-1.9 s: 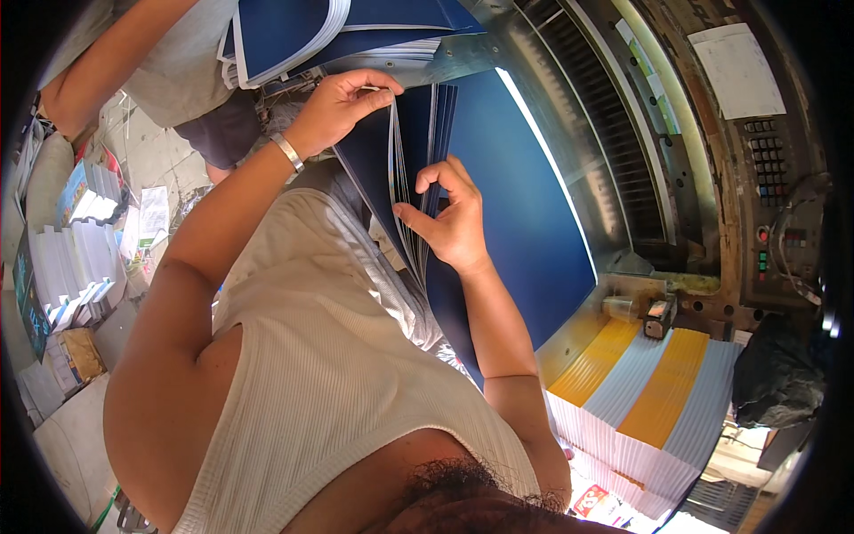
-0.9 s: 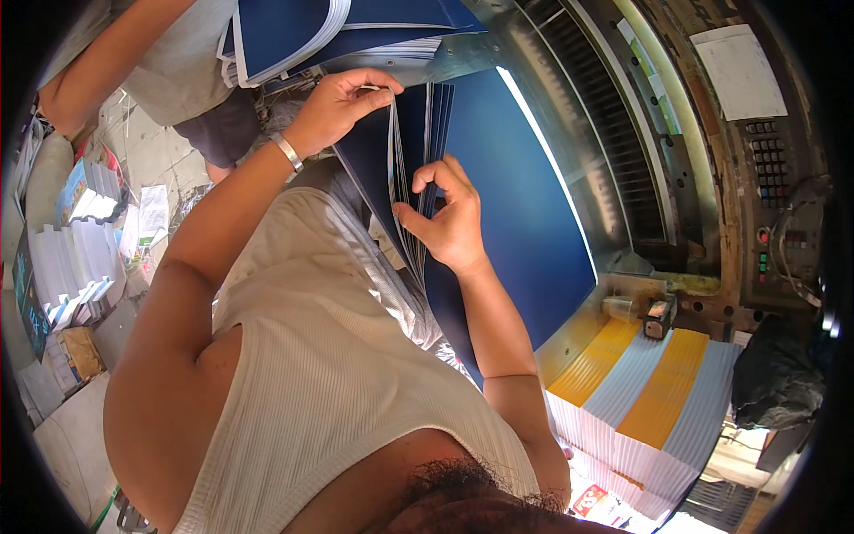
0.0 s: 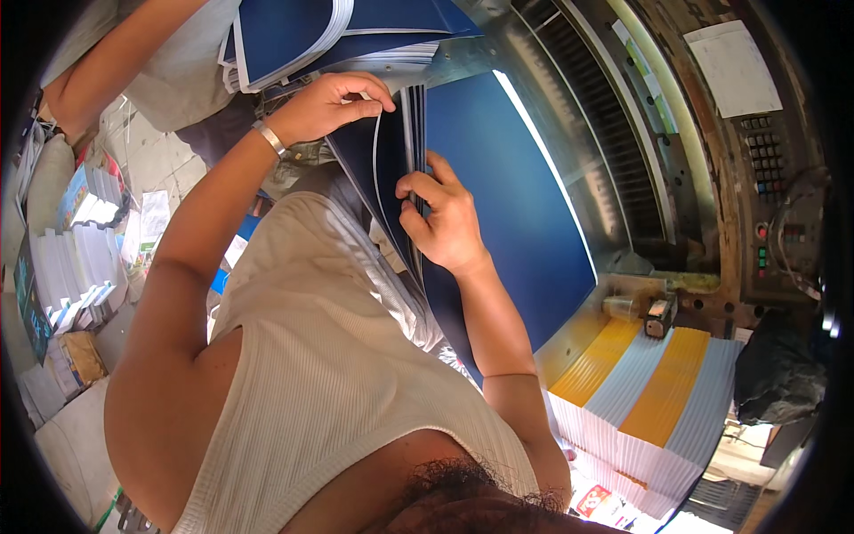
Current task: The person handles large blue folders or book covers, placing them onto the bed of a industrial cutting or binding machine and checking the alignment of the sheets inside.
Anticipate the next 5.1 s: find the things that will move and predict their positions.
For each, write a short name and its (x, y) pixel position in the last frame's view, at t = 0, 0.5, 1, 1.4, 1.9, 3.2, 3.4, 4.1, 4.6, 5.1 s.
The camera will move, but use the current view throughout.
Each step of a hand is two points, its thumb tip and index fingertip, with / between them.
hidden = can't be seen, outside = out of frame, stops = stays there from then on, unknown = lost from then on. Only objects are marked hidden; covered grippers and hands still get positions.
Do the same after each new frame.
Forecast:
left hand: (379, 108)/(388, 107) (383, 98)/(388, 97) (384, 98)/(389, 98) (383, 99)/(394, 90) (333, 156)/(344, 122) (372, 115)/(378, 108) stops
right hand: (410, 206)/(407, 192) (393, 220)/(427, 194) (395, 218)/(427, 194) (408, 208)/(418, 192) (415, 203)/(409, 188) (391, 216)/(416, 193) (393, 217)/(418, 196) (399, 211)/(419, 194) stops

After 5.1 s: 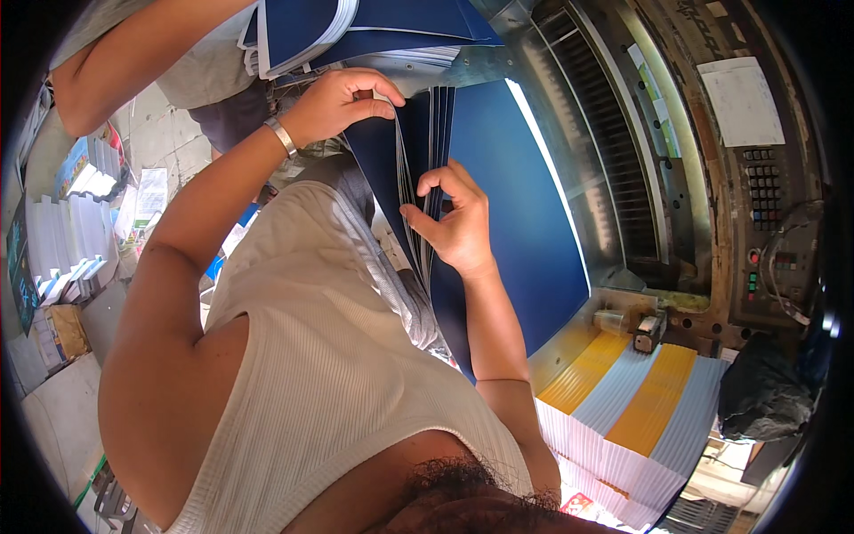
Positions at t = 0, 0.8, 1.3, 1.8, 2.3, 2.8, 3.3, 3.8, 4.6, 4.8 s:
batch of large blue cover sheets: (503, 227) (498, 224) (474, 208) (513, 194) (575, 161) (558, 114) (558, 107) (553, 106) (562, 116) (562, 116)
left hand: (387, 111)/(395, 103) (385, 146)/(378, 138) (414, 168)/(414, 160) (468, 108)/(475, 109) (559, 50)/(558, 56) (536, 61)/(512, 61) (543, 78)/(492, 68) (546, 66)/(499, 64) (339, 126)/(346, 113) (334, 126)/(346, 127)
right hand: (412, 209)/(431, 195) (413, 211)/(421, 190) (493, 242)/(552, 170) (536, 384)/(496, 366) (593, 257)/(590, 254) (584, 205)/(582, 203) (584, 187)/(578, 187) (585, 186)/(582, 185) (583, 205)/(591, 199) (461, 211)/(475, 190)

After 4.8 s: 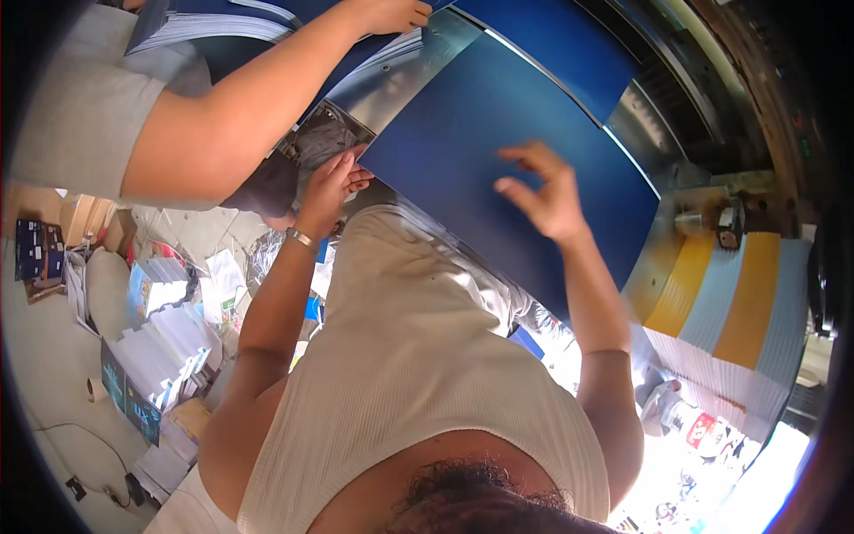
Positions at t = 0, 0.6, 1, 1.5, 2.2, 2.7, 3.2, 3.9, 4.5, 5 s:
batch of large blue cover sheets: (514, 174) (537, 166) (535, 172) (542, 168) stops
left hand: (352, 156)/(364, 148) (440, 131)/(457, 105) (408, 107)/(414, 90) (410, 106)/(417, 88) (411, 106)/(418, 88) (408, 107)/(415, 89) (409, 111)/(417, 92) (415, 104)/(417, 85) (411, 107)/(415, 85) (410, 112)/(418, 95)
right hand: (505, 183)/(508, 156) (469, 220)/(464, 195) (472, 245)/(480, 171) (478, 242)/(482, 177) (481, 233)/(483, 167) (483, 231)/(487, 157) (511, 209)/(496, 190) (484, 235)/(511, 196) (490, 225)/(510, 196) (505, 210)/(503, 195)

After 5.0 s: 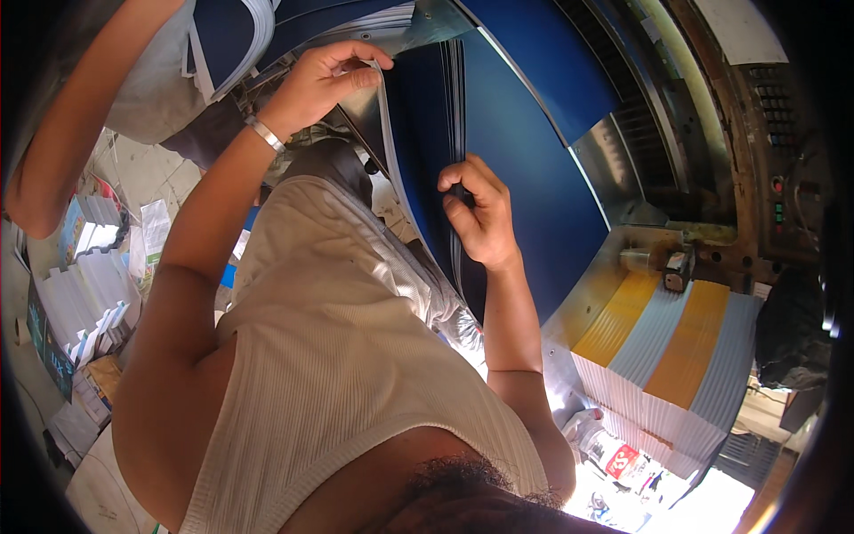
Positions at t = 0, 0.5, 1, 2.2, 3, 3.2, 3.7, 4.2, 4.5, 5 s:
left hand: (376, 80)/(389, 66) (391, 72)/(393, 60) (389, 73)/(392, 61) (380, 76)/(383, 67) (376, 73)/(379, 66) (375, 75)/(381, 65) (374, 82)/(379, 72) (371, 73)/(372, 68) (374, 73)/(374, 67) (384, 71)/(384, 64)
right hand: (449, 201)/(450, 184) (416, 222)/(455, 191) (421, 216)/(455, 192) (417, 213)/(441, 188) (418, 210)/(442, 191) (422, 207)/(441, 192) (431, 201)/(433, 190) (415, 213)/(438, 189) (417, 209)/(441, 190) (427, 205)/(446, 190)

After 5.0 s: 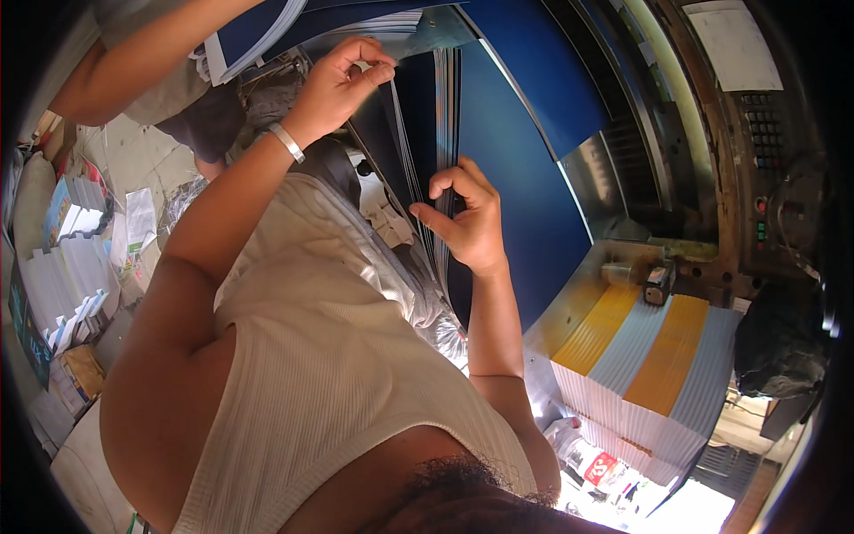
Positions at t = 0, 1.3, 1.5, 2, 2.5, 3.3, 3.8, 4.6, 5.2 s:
batch of large blue cover sheets: (496, 180) (444, 172) (453, 170) (534, 105) (544, 61) (532, 46) (540, 48) (538, 48) (536, 57)
left hand: (385, 74)/(386, 67) (325, 109)/(351, 102) (335, 81)/(373, 79) (473, 11)/(482, 18) (495, 28)/(466, 20) (494, 23)/(466, 4) (485, 12)/(467, 8) (477, 25)/(463, 16) (488, 36)/(448, 15)
right hand: (418, 209)/(439, 195) (481, 366)/(461, 363) (474, 372)/(478, 347) (565, 274)/(574, 263) (580, 169)/(580, 163) (545, 156)/(595, 141) (543, 153)/(584, 137) (601, 158)/(582, 134) (557, 139)/(571, 137)

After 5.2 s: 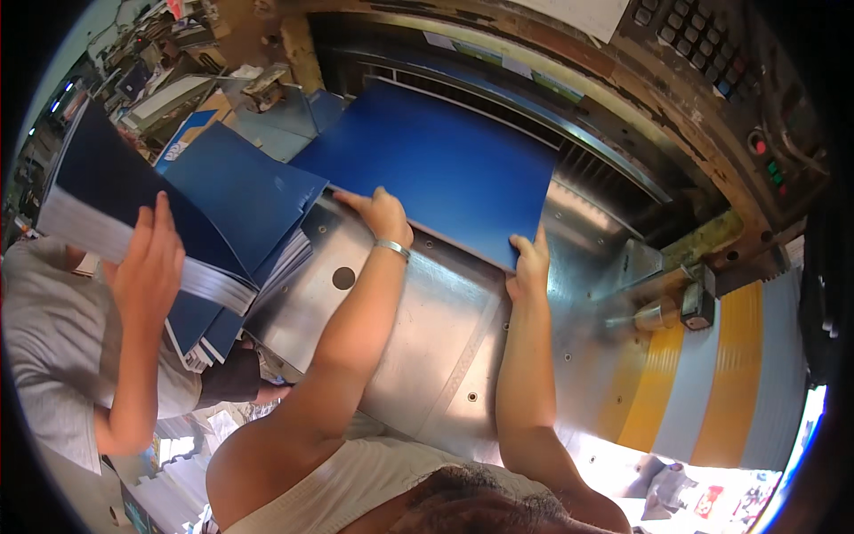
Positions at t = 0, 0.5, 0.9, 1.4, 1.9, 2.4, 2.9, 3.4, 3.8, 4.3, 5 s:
left hand: (382, 185)/(341, 189) (378, 189)/(339, 191) (392, 177)/(351, 183) (403, 206)/(385, 194) (398, 201)/(392, 201) (401, 202)/(395, 200) (407, 203)/(384, 203) (397, 202)/(384, 202) (394, 202)/(393, 201) (413, 207)/(375, 189) (399, 332)/(374, 277)
right hand: (512, 233)/(528, 211) (514, 236)/(526, 211) (523, 231)/(534, 205) (522, 226)/(530, 199) (532, 213)/(531, 203) (531, 215)/(534, 202) (531, 213)/(533, 202) (530, 211)/(531, 201) (534, 214)/(533, 206) (528, 210)/(529, 201) (523, 205)/(526, 196)

